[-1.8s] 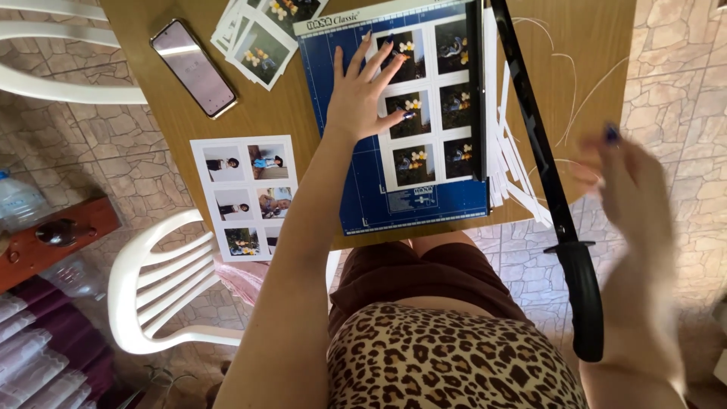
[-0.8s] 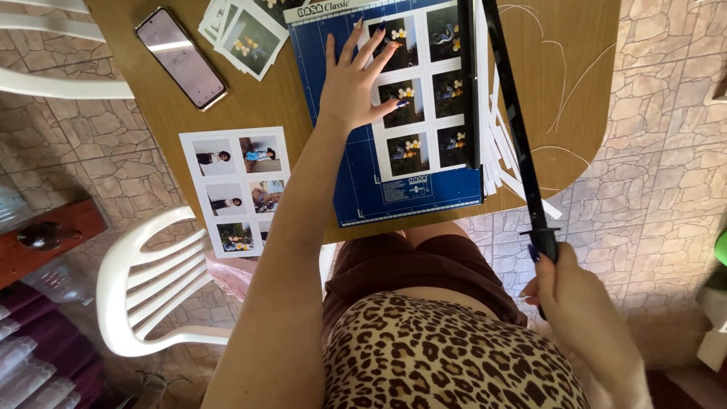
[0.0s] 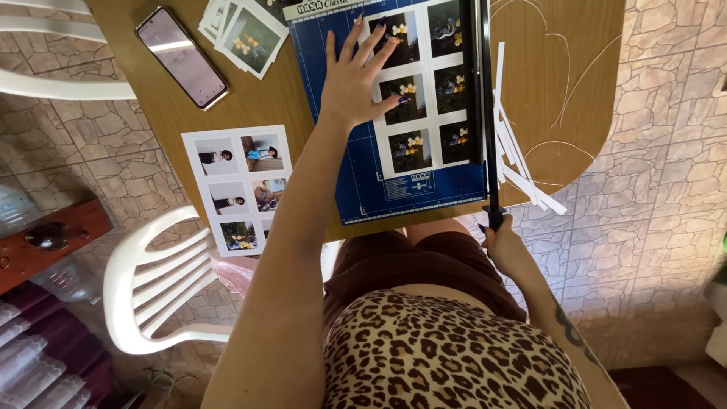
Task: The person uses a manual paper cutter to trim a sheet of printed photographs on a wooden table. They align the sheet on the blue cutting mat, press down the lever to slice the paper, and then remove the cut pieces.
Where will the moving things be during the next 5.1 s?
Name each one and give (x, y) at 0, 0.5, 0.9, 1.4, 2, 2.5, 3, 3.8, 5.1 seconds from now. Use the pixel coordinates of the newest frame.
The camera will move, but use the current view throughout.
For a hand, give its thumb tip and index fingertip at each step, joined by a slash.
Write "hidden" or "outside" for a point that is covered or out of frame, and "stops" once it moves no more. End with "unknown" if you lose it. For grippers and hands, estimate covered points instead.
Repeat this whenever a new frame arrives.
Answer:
black paper cutter lever: (490, 131) (486, 126) (522, 152) (548, 164) (545, 158) stops
sheet of six dark photos: (421, 89) (421, 87) (421, 89) (399, 116) (427, 131) (422, 104) (432, 99) (428, 94) (428, 94)
left hand: (403, 94)/(398, 40) (401, 94)/(397, 41) (400, 96)/(396, 41) (395, 119)/(407, 87) (393, 164)/(417, 126) (432, 120)/(441, 70) (399, 106)/(403, 52) (403, 100)/(400, 45) (402, 99)/(400, 45)
right hand: (488, 228)/(495, 224) (485, 222)/(492, 218) (534, 261)/(560, 226) (584, 273)/(603, 218) (580, 270)/(582, 217) (601, 158)/(592, 130) (492, 48)/(501, 51) (477, 8)/(495, 26) (485, 139)/(483, 139)

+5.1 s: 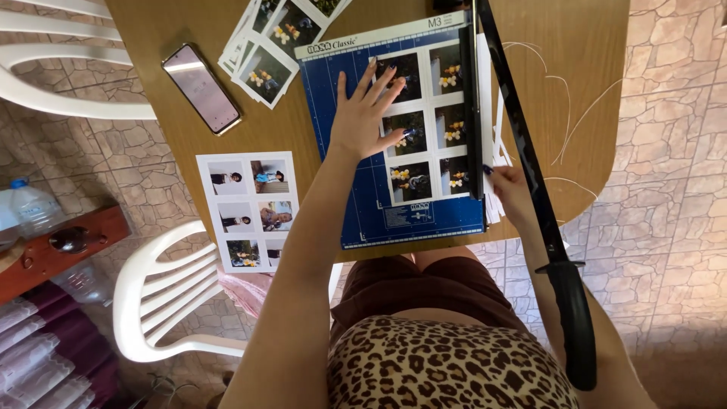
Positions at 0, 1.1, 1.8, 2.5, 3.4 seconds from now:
black paper cutter lever: (538, 193) (538, 193) (538, 193) (538, 193) (513, 187)
right hand: (489, 170)/(487, 170) (488, 176)/(485, 174) (491, 143)/(493, 143) (481, 56)/(493, 67) (523, 297)/(521, 324)

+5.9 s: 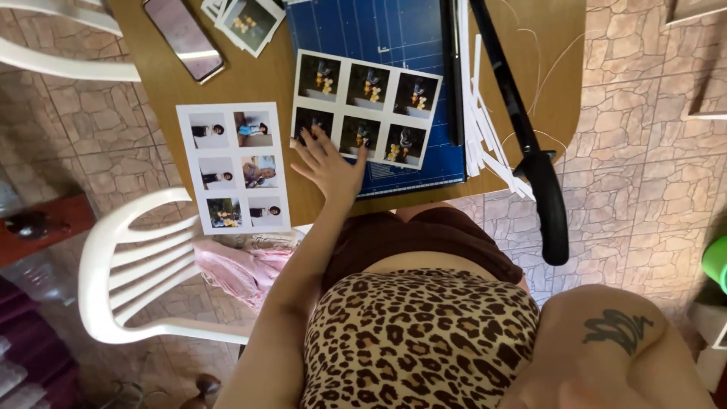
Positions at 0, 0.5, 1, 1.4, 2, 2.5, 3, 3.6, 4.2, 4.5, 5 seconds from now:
sheet of six dark photos: (366, 110) (366, 109) (428, 93) (444, 83) (451, 81) (454, 79) stops
left hand: (365, 144)/(314, 129) (366, 143)/(315, 127) (406, 121)/(390, 65) (418, 94)/(421, 34) (419, 91)/(418, 33) stops

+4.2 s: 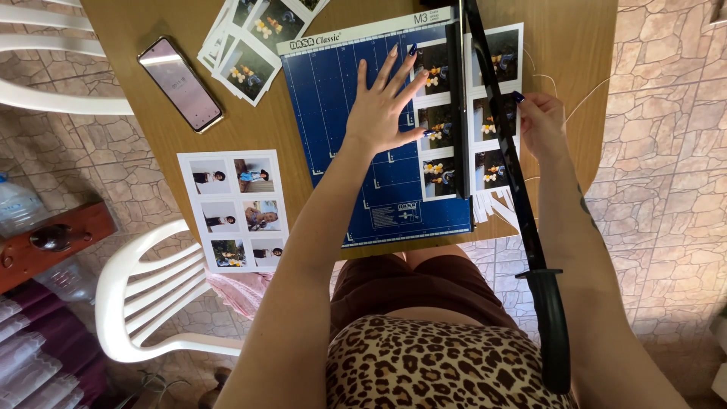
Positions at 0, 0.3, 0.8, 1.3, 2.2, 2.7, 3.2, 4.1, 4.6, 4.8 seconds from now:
black paper cutter lever: (521, 202) (521, 202) (521, 202) (520, 205) (476, 148) (478, 160) (523, 204) stops
right hand: (516, 98)/(514, 102) (516, 99)/(515, 103) (520, 99)/(520, 94) (531, 312)/(548, 329) (474, 261)/(486, 257) (478, 278)/(499, 263) (551, 219)/(552, 220) (470, 62)/(478, 86) stops

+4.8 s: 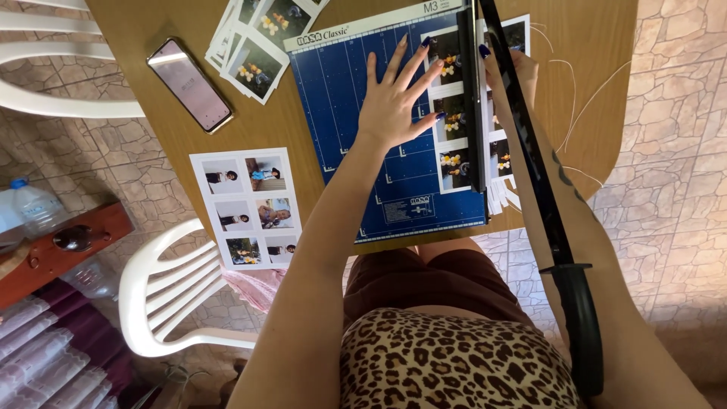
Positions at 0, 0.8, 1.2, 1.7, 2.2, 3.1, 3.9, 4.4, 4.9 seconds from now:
right hand: (484, 51)/(492, 71) (491, 106)/(489, 113) (490, 180)/(487, 174) (490, 181)/(486, 173) (490, 181)/(487, 174) (491, 181)/(487, 173) (494, 182)/(490, 174) (542, 185)/(528, 178) (557, 314)/(566, 337)

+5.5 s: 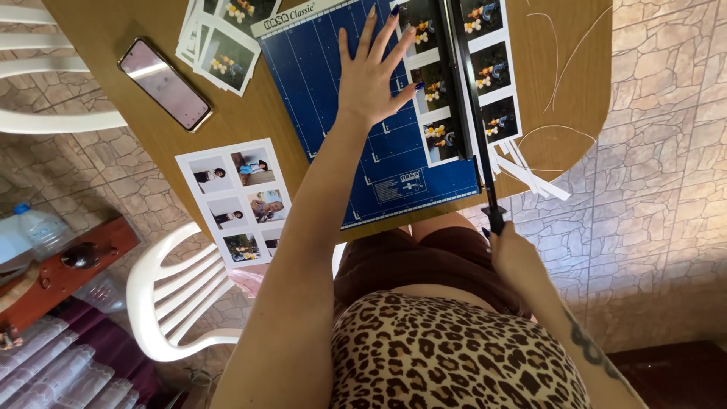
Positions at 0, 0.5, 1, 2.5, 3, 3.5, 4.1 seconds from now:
black paper cutter lever: (477, 123) (466, 108) (519, 155) stops
strip of three photos: (434, 89) (432, 90) (429, 88) (324, 174) (286, 121) outside (216, 21)
strip of three photos: (491, 68) (491, 68) (491, 68) (474, 169) (286, 128) outside (217, 27)
left hand: (420, 82)/(414, 31) (419, 82)/(413, 31) (418, 84)/(412, 32) (308, 182)/(278, 167) (258, 109)/(244, 92) outside (205, 79)/(186, 72)
right hand: (491, 233)/(498, 239) (482, 219)/(488, 222) (542, 277)/(521, 248) (476, 187)/(491, 157) (373, 200)/(367, 165) (476, 230)/(473, 219) (463, 244)/(458, 233)

